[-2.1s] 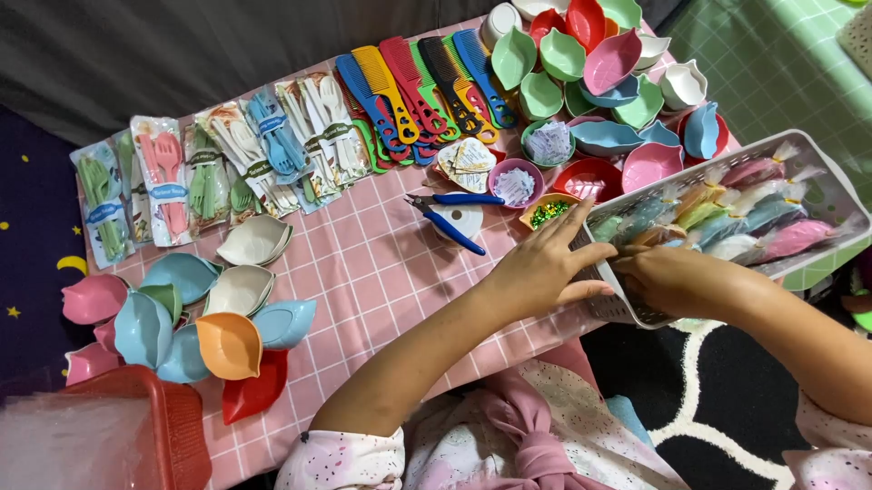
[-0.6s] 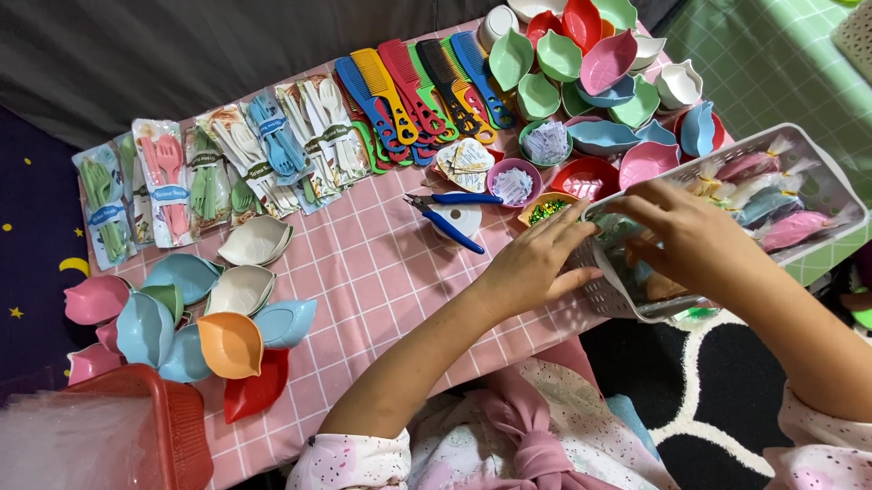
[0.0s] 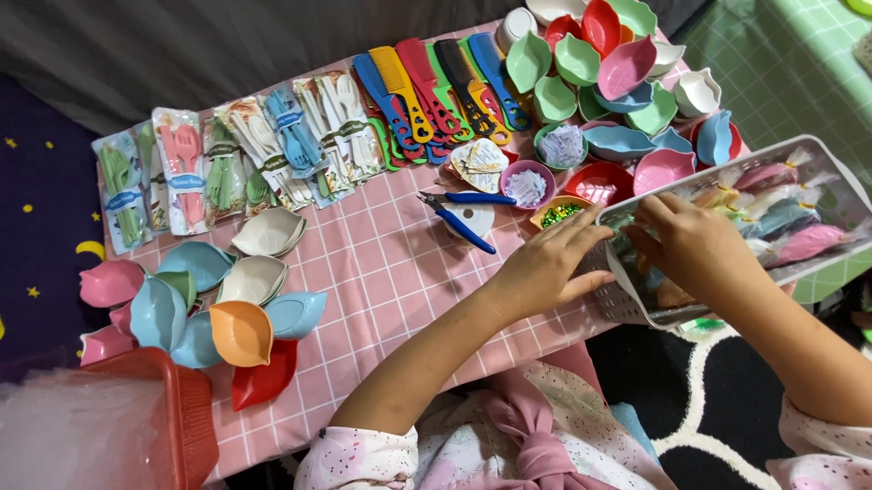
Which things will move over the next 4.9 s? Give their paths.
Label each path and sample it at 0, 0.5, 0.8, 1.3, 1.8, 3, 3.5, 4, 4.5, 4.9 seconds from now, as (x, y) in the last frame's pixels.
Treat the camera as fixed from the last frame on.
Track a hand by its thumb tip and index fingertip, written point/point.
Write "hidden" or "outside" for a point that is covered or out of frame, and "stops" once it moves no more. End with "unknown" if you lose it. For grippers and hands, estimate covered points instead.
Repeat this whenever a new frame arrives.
cream leaf-shaped dish: (268, 231) (268, 231) (268, 231) (268, 231) (268, 231) (357, 252) (375, 249) (367, 202) (365, 205) (382, 234)
clear plastic bag: hidden hidden hidden hidden outside (390, 341) (392, 340) (373, 292) (364, 291) (376, 292)
white perforated plastic basket: (732, 234) (675, 250) stops
left hand: (608, 280)/(611, 236) (537, 345)/(536, 281) (323, 429)/(309, 404) outside outside (348, 308)/(355, 304) (361, 294)/(367, 293) (360, 225)/(359, 219) (358, 231)/(370, 220) (361, 227)/(375, 217)
right hand: (628, 232)/(645, 226) (628, 246)/(649, 235) (511, 285)/(516, 282) (403, 287)/(412, 284) (300, 214)/(306, 210) (389, 224)/(376, 217) (387, 208)/(372, 209) (383, 151)/(368, 157) (378, 157)/(366, 165) (375, 192)/(367, 196)

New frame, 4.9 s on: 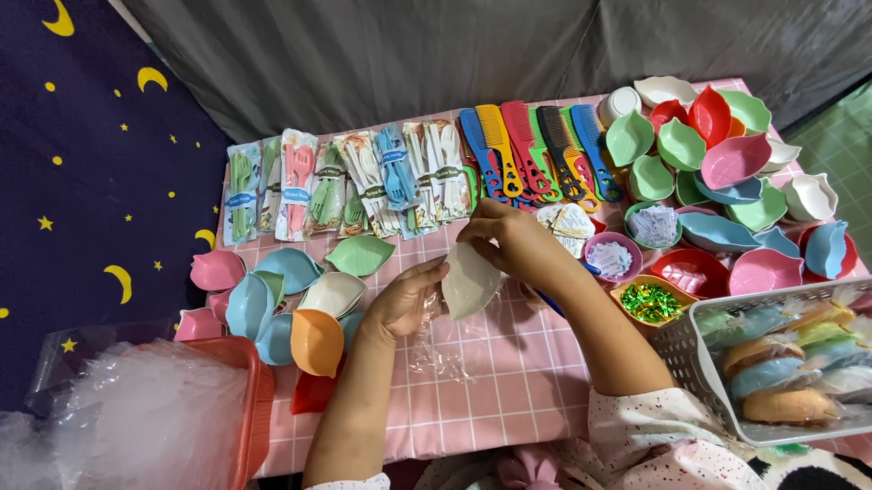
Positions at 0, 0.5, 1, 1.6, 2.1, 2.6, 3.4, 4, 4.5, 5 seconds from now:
clear plastic bag: (447, 331) (456, 314) (455, 309) (459, 297) (458, 299) (460, 299) (461, 300) (459, 303) (466, 303) (454, 296)
small white paper label: hidden hidden hidden hidden hidden hidden (477, 243) (472, 260) (467, 272) (458, 279)
left hand: (447, 266)/(459, 259) (450, 241)/(489, 257) (455, 243)/(492, 257) (429, 232)/(475, 243) (432, 233)/(475, 244) (437, 231)/(477, 242) (448, 240)/(480, 250) (446, 239)/(485, 251) (444, 254)/(469, 260) (441, 250)/(457, 244)
right hand: (472, 239)/(464, 242) (477, 237)/(470, 238) (503, 232)/(491, 227) (593, 229)/(601, 227) (616, 246)/(622, 244) (631, 222)/(623, 215) (488, 227)/(472, 224) (483, 236)/(461, 219) (485, 246)/(473, 241) (461, 251)/(450, 234)

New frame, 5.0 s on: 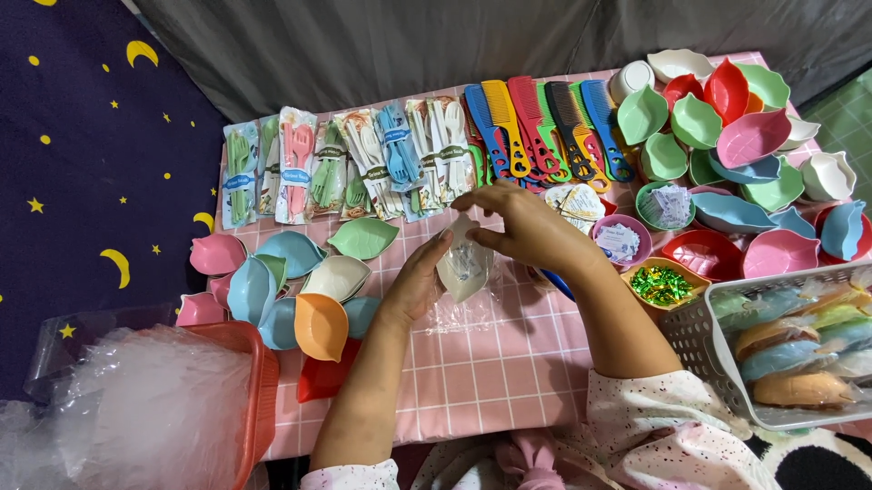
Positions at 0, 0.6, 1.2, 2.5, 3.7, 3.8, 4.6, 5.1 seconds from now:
cream leaf-shaped dish: (463, 263) (465, 277) (461, 281) (468, 294) (472, 298) (471, 299) (467, 287) (466, 281)
small white paper label: (466, 263) (463, 283) (461, 283) (463, 294) (462, 308) (462, 311) hidden hidden
left hand: (449, 232)/(464, 227) (438, 228)/(470, 226) (457, 243)/(464, 232) (468, 250)/(486, 248) (461, 255)/(465, 252) (462, 257)/(466, 254) (476, 253)/(485, 250) (455, 245)/(463, 239)
right hand: (471, 234)/(459, 215) (462, 232)/(468, 231) (465, 235)/(465, 230) (484, 235)/(472, 234) (478, 250)/(465, 248) (475, 250)/(455, 237) (476, 243)/(469, 244) (475, 240)/(471, 241)

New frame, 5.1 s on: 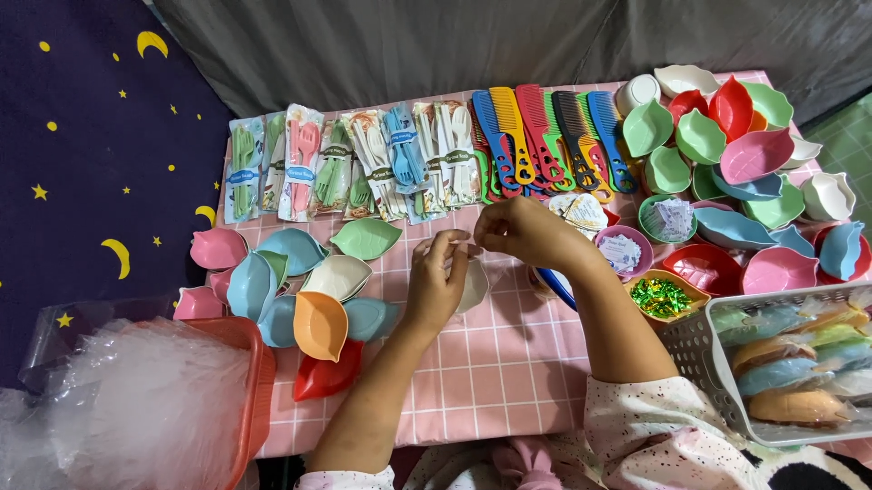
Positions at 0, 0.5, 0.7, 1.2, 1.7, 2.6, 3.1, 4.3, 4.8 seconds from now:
cream leaf-shaped dish: (470, 284) (471, 288) (472, 288) (479, 294) (474, 296) (477, 300) (476, 294) (474, 306) (484, 290)
clear plastic bag: (470, 280) (471, 283) (472, 284) (478, 287) (468, 292) (474, 292) (473, 290) (474, 298) (484, 285)
small white paper label: hidden hidden hidden (471, 304) (463, 307) (469, 313) (468, 305) (465, 321) (474, 300)
left hand: (460, 248)/(468, 242) (465, 247)/(473, 245) (466, 249)/(474, 244) (477, 253)/(485, 250) (476, 257)/(479, 252) (470, 268)/(476, 264) (469, 259)/(473, 255) (473, 263)/(477, 261) (486, 267)/(477, 249)
right hand: (480, 244)/(476, 245) (480, 240)/(472, 240) (476, 240)/(464, 233) (486, 247)/(470, 247) (481, 247)/(466, 243) (483, 266)/(461, 258) (479, 261)/(477, 259) (486, 259)/(478, 261) (487, 249)/(481, 251)

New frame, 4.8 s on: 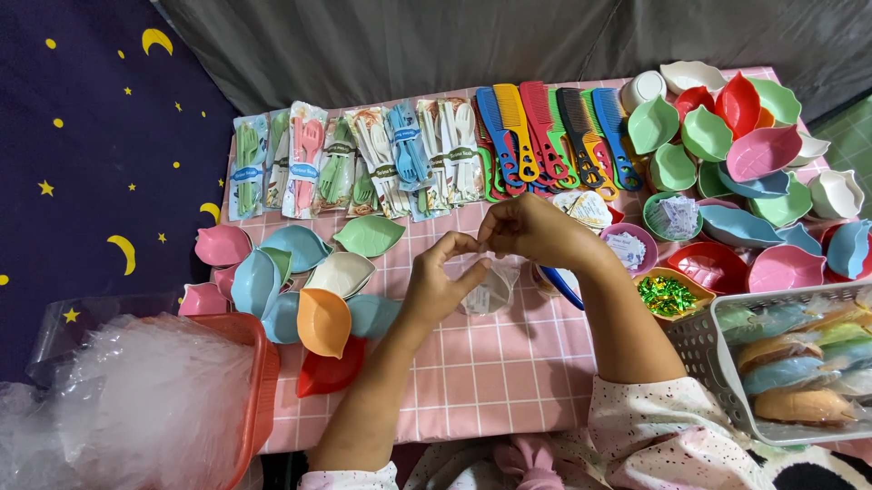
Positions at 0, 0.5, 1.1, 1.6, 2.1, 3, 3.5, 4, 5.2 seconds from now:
cream leaf-shaped dish: (486, 289) (473, 274) (470, 282) (468, 284) (468, 286) (469, 287) (469, 287) (471, 270) (466, 285)
clear plastic bag: (486, 283) (472, 267) (470, 275) (468, 278) (468, 279) (469, 280) (469, 281) (470, 266) (465, 286)
left hand: (489, 266)/(479, 247) (461, 250)/(457, 246) (458, 249)/(461, 236) (467, 249)/(463, 238) (453, 245)/(453, 245) (463, 248)/(459, 242) (456, 249)/(456, 246) (455, 247)/(461, 239) (457, 249)/(463, 250)
right hand: (490, 248)/(484, 249) (476, 250)/(476, 242) (474, 247)/(464, 247) (476, 247)/(462, 246) (473, 250)/(470, 246) (472, 239)/(463, 244) (456, 249)/(465, 245) (467, 235)/(467, 237) (457, 236)/(464, 239)

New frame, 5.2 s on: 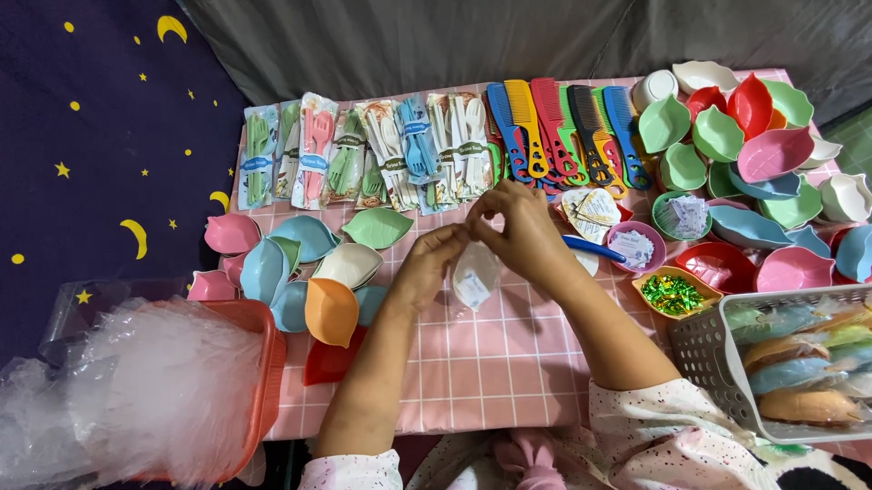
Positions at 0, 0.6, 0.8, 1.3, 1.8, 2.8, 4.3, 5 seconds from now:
cream leaf-shaped dish: (474, 275) (460, 252) (464, 255) (484, 285) (523, 314) hidden (477, 312) (492, 319)
clear plastic bag: (473, 276) (466, 257) (467, 259) (483, 290) (517, 316) hidden (470, 314) (486, 320)
small white paper label: (471, 289) (456, 251) (458, 252) (481, 282) (516, 313) hidden (476, 323) (488, 326)
blue-handled wire cutters: (590, 246) (590, 246) (590, 246) (590, 246) (606, 254) (589, 315) (572, 302) (571, 307)
white spool of gold twist tie: (585, 260) (585, 260) (585, 260) (585, 260) (585, 260) (585, 278) stops
left hand: (466, 239)/(472, 240) (426, 219)/(432, 215) (432, 220)/(438, 216) (479, 232)/(487, 238) (542, 265)/(549, 273) (536, 267)/(534, 277) (505, 268)/(509, 272) (520, 279)/(526, 289)
right hand: (467, 225)/(474, 229) (508, 208)/(504, 200) (544, 206)/(543, 198) (560, 300)/(580, 236) (587, 278)/(606, 251) (584, 337)/(560, 327) (572, 321)/(568, 327) (551, 323)/(561, 332)

